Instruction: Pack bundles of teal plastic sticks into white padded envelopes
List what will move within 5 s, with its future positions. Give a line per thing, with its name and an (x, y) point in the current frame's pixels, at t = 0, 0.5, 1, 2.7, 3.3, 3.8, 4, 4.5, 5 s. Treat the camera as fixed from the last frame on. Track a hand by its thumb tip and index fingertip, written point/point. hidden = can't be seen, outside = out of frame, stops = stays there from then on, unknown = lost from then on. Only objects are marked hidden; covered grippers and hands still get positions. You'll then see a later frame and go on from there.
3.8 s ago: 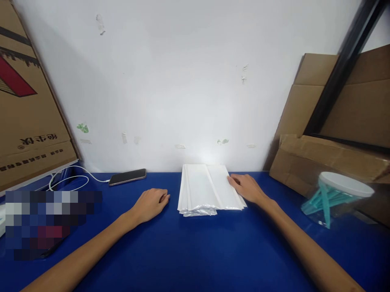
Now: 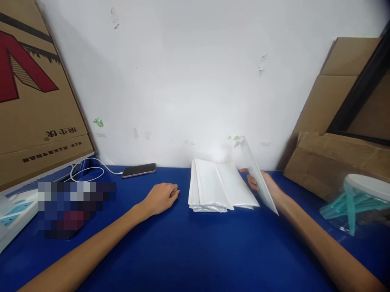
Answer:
white padded envelope: (256, 174) (254, 179) (253, 179) (251, 177) (252, 203) (209, 183) (204, 172) (206, 175) (201, 163)
left hand: (180, 192)/(172, 199) (180, 191)/(172, 199) (180, 192)/(172, 199) (180, 191)/(171, 198) (186, 201)/(173, 172) (169, 173)/(171, 168) (172, 172)/(165, 162) (175, 183)/(174, 176) (180, 182)/(181, 175)
right hand: (248, 172)/(242, 172) (245, 170)/(240, 174) (245, 170)/(240, 173) (246, 170)/(242, 172) (234, 190)/(234, 210) (236, 172)/(216, 186) (246, 163)/(230, 175) (233, 171)/(239, 189) (222, 151)/(228, 165)

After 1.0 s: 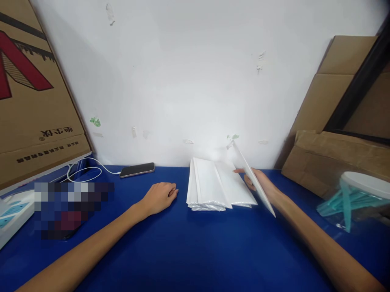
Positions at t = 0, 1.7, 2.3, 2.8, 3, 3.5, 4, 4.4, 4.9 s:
white padded envelope: (252, 178) (250, 176) (251, 201) (208, 182) (203, 171) (205, 174) (200, 162) (194, 159) (197, 161)
left hand: (178, 191)/(170, 198) (178, 190)/(169, 198) (184, 200)/(171, 171) (167, 172)/(169, 167) (170, 171)/(163, 162) (174, 182)/(173, 175) (178, 181)/(180, 174) (179, 184)/(181, 180) (181, 185)/(183, 187)
right hand: (243, 169)/(238, 172) (244, 169)/(240, 171) (232, 189)/(232, 208) (234, 170)/(215, 185) (244, 162)/(228, 174) (232, 170)/(237, 187) (220, 149)/(226, 164) (203, 139)/(206, 152) (204, 143)/(207, 158)

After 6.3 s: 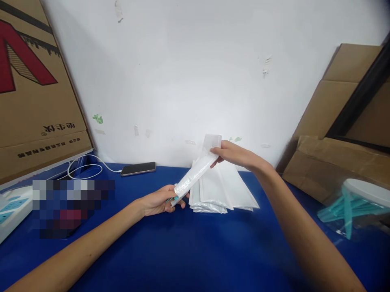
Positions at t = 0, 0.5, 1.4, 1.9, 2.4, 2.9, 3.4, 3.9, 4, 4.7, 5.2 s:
white padded envelope: (199, 168) (200, 160) (249, 182) (278, 195) (275, 208) stops
white padded envelope: (238, 187) (238, 187) (238, 187) (238, 187) (238, 187) (238, 187) (240, 185) (253, 169) (248, 184) (201, 168) (204, 173)
bundle of teal plastic sticks: (175, 200) (175, 185) (170, 178) (173, 186) (173, 188) (175, 189) (178, 189) (174, 197) stops
left hand: (186, 194)/(188, 197) (182, 184)/(188, 186) (171, 187)/(166, 190) (164, 198)/(162, 193) (163, 195)/(160, 190) (171, 201)/(178, 180) (171, 199)/(179, 180) (178, 188)/(183, 170) (185, 190)/(183, 165) (168, 175)/(172, 173) (177, 174)/(178, 168)
right hand: (210, 151)/(210, 158) (221, 143)/(218, 146) unknown

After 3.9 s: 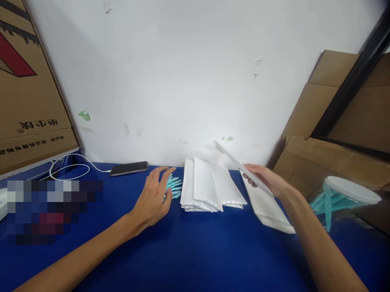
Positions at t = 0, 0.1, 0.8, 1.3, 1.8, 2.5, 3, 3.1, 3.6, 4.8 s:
white padded envelope: (243, 168) (237, 183) (192, 168) (196, 172) (194, 173) (193, 170) (193, 168) (194, 167) (176, 154) (186, 157)
left hand: (169, 188)/(175, 169) (176, 189)/(174, 164) (159, 175)/(163, 173) (168, 173)/(169, 168) (170, 180)/(169, 172) (165, 179)/(167, 174) (168, 179)/(171, 173) (168, 181)/(172, 175) (163, 182)/(173, 180) (171, 189)/(177, 189)
right hand: (242, 165)/(242, 173) (232, 180)/(232, 187) (248, 154)/(228, 164) (228, 167)/(228, 172) (224, 168)/(225, 174) (226, 165)/(222, 163) (213, 169)/(211, 164) (203, 165)/(205, 160) (182, 141)/(180, 121) (199, 133)/(197, 137)

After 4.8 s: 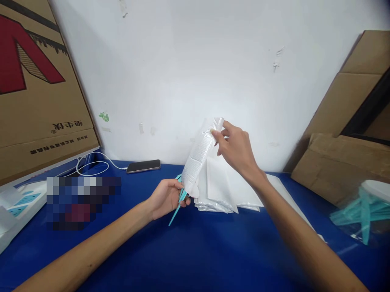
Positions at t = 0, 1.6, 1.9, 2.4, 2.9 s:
white padded envelope: (202, 156) (209, 151) (259, 134) (292, 188) (290, 202)
bundle of teal plastic sticks: (182, 199) (180, 183) (182, 182) (174, 183) (173, 186)
left hand: (185, 188)/(191, 187) (191, 185)/(186, 192) (181, 188)/(179, 192) (168, 189)/(169, 187) (160, 194)/(169, 184)
right hand: (215, 131)/(212, 135) (226, 125)/(223, 130) (281, 111)/(281, 114) (306, 168)/(310, 169) (289, 181)/(292, 179)

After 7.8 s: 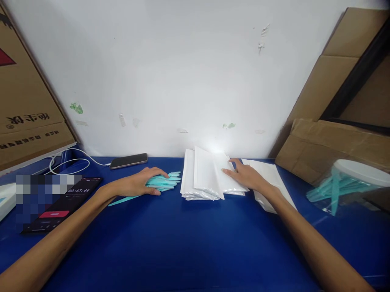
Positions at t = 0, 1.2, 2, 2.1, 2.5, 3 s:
white padded envelope: (230, 174) (213, 170) (194, 162) (193, 163) (194, 162) (196, 160)
left hand: (162, 193)/(169, 179) (164, 173)/(160, 153) (167, 164)/(166, 158) stops
right hand: (224, 169)/(230, 162) (227, 171)/(214, 172) (229, 154)/(233, 165) (229, 154)/(231, 167) (233, 149)/(228, 164) (233, 150)/(228, 163)

